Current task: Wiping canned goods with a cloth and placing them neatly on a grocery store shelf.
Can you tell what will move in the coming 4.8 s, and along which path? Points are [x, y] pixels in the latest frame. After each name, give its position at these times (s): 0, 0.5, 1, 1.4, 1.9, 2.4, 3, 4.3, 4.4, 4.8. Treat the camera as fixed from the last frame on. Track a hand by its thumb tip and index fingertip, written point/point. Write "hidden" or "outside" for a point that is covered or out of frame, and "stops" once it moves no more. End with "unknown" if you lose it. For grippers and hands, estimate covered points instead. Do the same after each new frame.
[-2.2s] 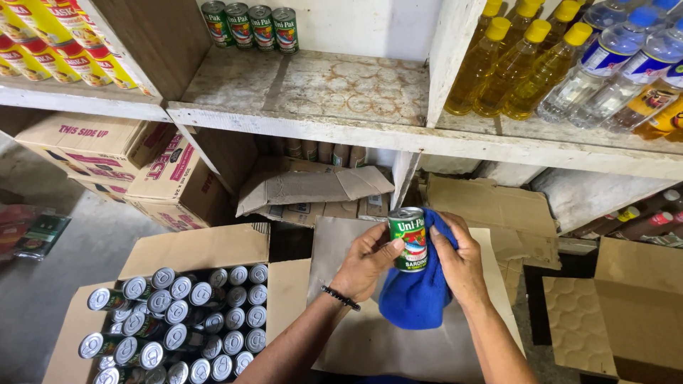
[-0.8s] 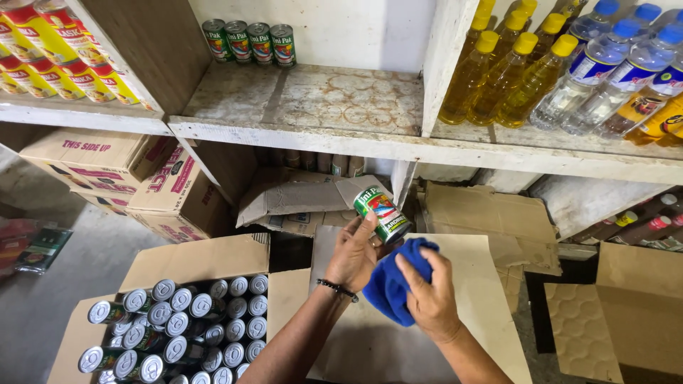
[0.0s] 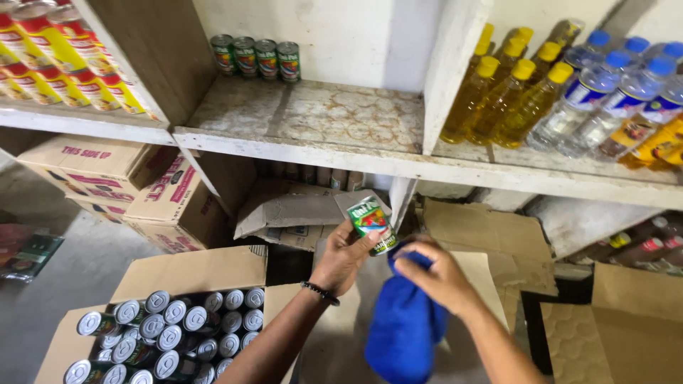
green Uni-Pak sardine can: [372, 224] [372, 168] [336, 93] [325, 69] [325, 59] [325, 59] [323, 56] [317, 64] stops
blue cloth: [406, 320] [409, 242] [377, 162] [363, 134] [352, 122] [348, 124] [346, 121] [369, 279] [368, 284] [377, 286]
left hand: [373, 237]/[374, 219] [371, 184]/[362, 161] [340, 114]/[326, 87] [329, 86]/[318, 73] [323, 79]/[318, 70] [323, 83]/[320, 66] [325, 86]/[319, 72] [363, 297]/[346, 271] [360, 302]/[347, 278] [359, 306]/[348, 280]
right hand: [397, 268]/[395, 260] [378, 198]/[377, 178] [340, 122]/[354, 113] [325, 92]/[338, 83] [328, 81]/[331, 72] [332, 79]/[336, 72] [329, 78]/[332, 68] [381, 297]/[387, 280] [379, 304]/[384, 286] [394, 282]/[393, 268]

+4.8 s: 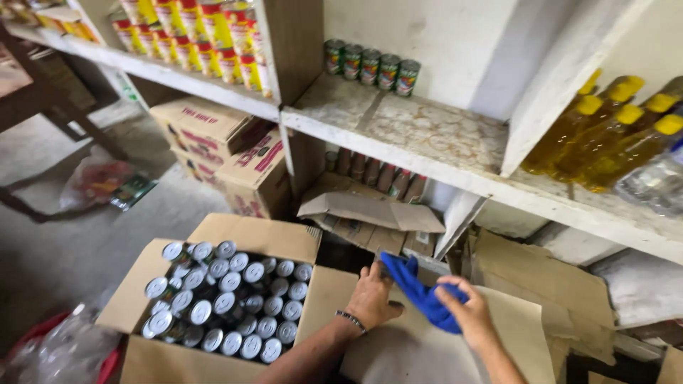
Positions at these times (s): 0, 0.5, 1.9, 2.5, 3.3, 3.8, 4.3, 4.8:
green Uni-Pak sardine can: [257, 276] [257, 276] [258, 284] [241, 273] [394, 240] [457, 289] [448, 287] [439, 287]
blue cloth: [422, 293] [424, 304] [424, 315] [418, 322] [414, 318] [520, 350] [467, 341] [450, 331]
left hand: [399, 308]/[393, 281] [376, 303]/[378, 284] [254, 290]/[252, 276] [262, 292]/[254, 274] [384, 233]/[387, 220] [436, 260]/[461, 278] [423, 271]/[446, 288] [421, 264]/[441, 278]
right hand: [440, 293]/[440, 281] [453, 294]/[444, 286] [439, 294]/[430, 285] [434, 298]/[426, 292] [447, 319]/[445, 288] [553, 328]/[558, 307] [435, 316]/[436, 298] [467, 277]/[471, 263]

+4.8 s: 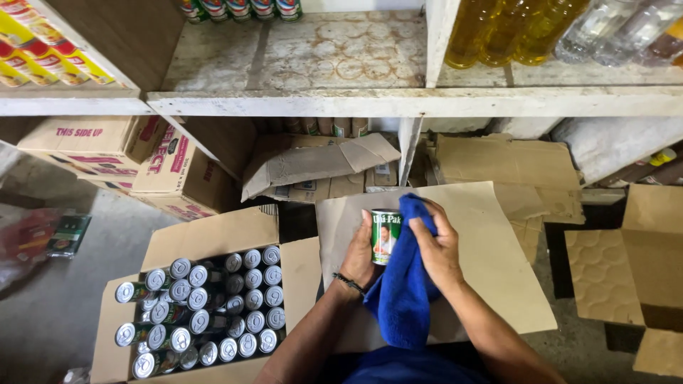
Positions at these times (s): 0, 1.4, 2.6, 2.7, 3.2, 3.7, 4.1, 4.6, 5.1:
green Uni-Pak sardine can: [386, 237] [384, 247] [387, 244] [386, 246] [369, 260] [366, 261] [380, 278] [377, 249] [379, 237]
blue cloth: [406, 283] [398, 295] [401, 296] [402, 299] [383, 312] [390, 304] [440, 257] [436, 249] [403, 281]
left hand: [364, 216]/[390, 222] [368, 223]/[384, 249] [373, 222]/[382, 237] [373, 225]/[384, 239] [359, 237]/[365, 258] [356, 237]/[369, 258] [381, 251]/[385, 261] [367, 213]/[378, 237] [359, 215]/[385, 221]
right hand: [409, 220]/[410, 202] [406, 250]/[407, 230] [410, 248]/[413, 229] [410, 250]/[412, 231] [392, 268]/[396, 248] [399, 250]/[398, 239] [399, 224]/[398, 206] [408, 205]/[410, 199] [380, 247]/[377, 225]

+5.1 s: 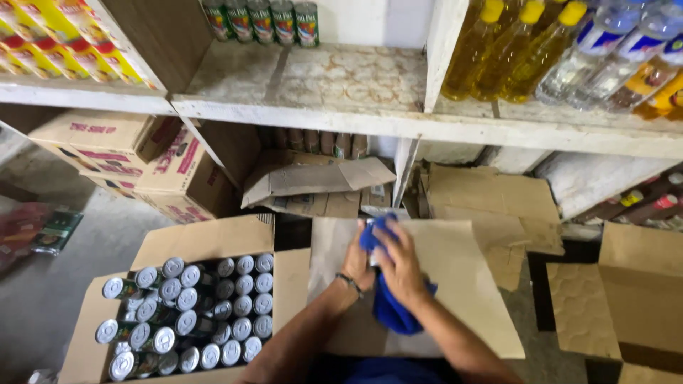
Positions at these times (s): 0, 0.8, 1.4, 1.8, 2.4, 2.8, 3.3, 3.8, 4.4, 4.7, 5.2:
green Uni-Pak sardine can: [375, 243] [378, 239] [380, 230] [385, 216] [384, 205] [384, 212] [388, 209] [379, 202] [394, 215] stops
blue cloth: [395, 283] [386, 276] [385, 269] [397, 264] [387, 252] [391, 268] [404, 261] [382, 250] [400, 271] [400, 263] [392, 275]
left hand: [358, 221]/[381, 228] [386, 224]/[379, 218] [364, 209]/[376, 232] [367, 202]/[384, 202] [369, 198]/[388, 194] [364, 195]/[393, 194] [382, 198]/[390, 188] [360, 193]/[379, 198] [372, 198]/[395, 191] [403, 214]/[400, 198] [415, 229]/[390, 189]
right hand: [376, 250]/[375, 229] [400, 224]/[396, 214] [389, 227]/[389, 209] [409, 206]/[408, 190] [381, 234]/[380, 210] [411, 209]/[405, 195] [416, 199]/[414, 185] [378, 253]/[373, 226] [420, 212]/[412, 202] [415, 214]/[413, 194] [432, 221]/[409, 218]

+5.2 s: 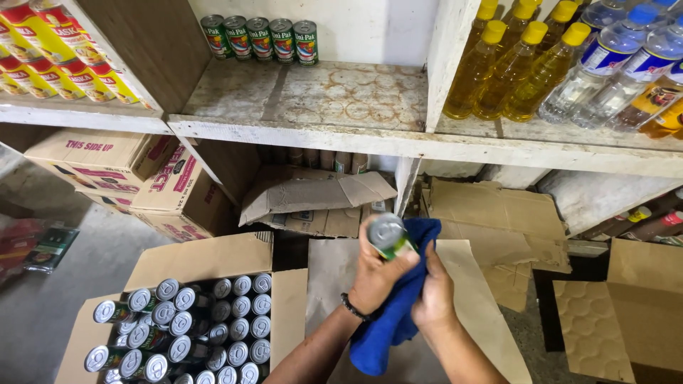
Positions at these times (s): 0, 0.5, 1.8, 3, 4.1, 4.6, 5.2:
green Uni-Pak sardine can: [392, 239] [389, 237] [387, 231] [398, 245] [402, 250] [402, 254] [404, 256]
blue cloth: [393, 303] [384, 318] [399, 321] [455, 277] [473, 277] [475, 279] [471, 273]
left hand: [416, 259]/[389, 216] [414, 260]/[382, 214] [403, 248]/[380, 206] [405, 262]/[405, 223] [402, 264]/[408, 226] [402, 269]/[409, 233] [407, 272]/[412, 235]
right hand: [434, 246]/[410, 242] [412, 258]/[401, 243] [404, 272]/[397, 256] [454, 250]/[456, 229] [427, 273]/[413, 255] [426, 272]/[413, 256] [421, 281]/[405, 261]

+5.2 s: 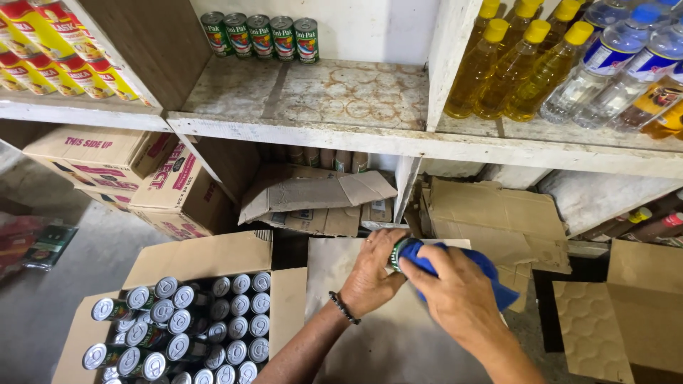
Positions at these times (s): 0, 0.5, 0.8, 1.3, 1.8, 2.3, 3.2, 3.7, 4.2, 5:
green Uni-Pak sardine can: [403, 255] [403, 255] [401, 253] [397, 256] [394, 252] [393, 253] [397, 253] [398, 252] [392, 247] [382, 220]
blue cloth: [470, 272] [475, 288] [444, 318] [442, 320] [456, 320] [457, 267] [440, 316] [442, 299] [460, 307] [403, 277]
left hand: [406, 271]/[411, 235] [400, 270]/[407, 231] [392, 266]/[401, 229] [399, 268]/[399, 229] [394, 266]/[394, 230] [404, 269]/[397, 233] [396, 267]/[395, 232] [394, 268]/[398, 229] [397, 270]/[388, 221] [369, 222]/[386, 207]
right hand: [420, 280]/[404, 260] [423, 262]/[423, 237] [418, 271]/[424, 263] [430, 265]/[421, 245] [418, 276]/[414, 264] [421, 252]/[420, 238] [415, 268]/[419, 259] [412, 262]/[410, 248] [445, 262]/[438, 247] [393, 268]/[385, 253]

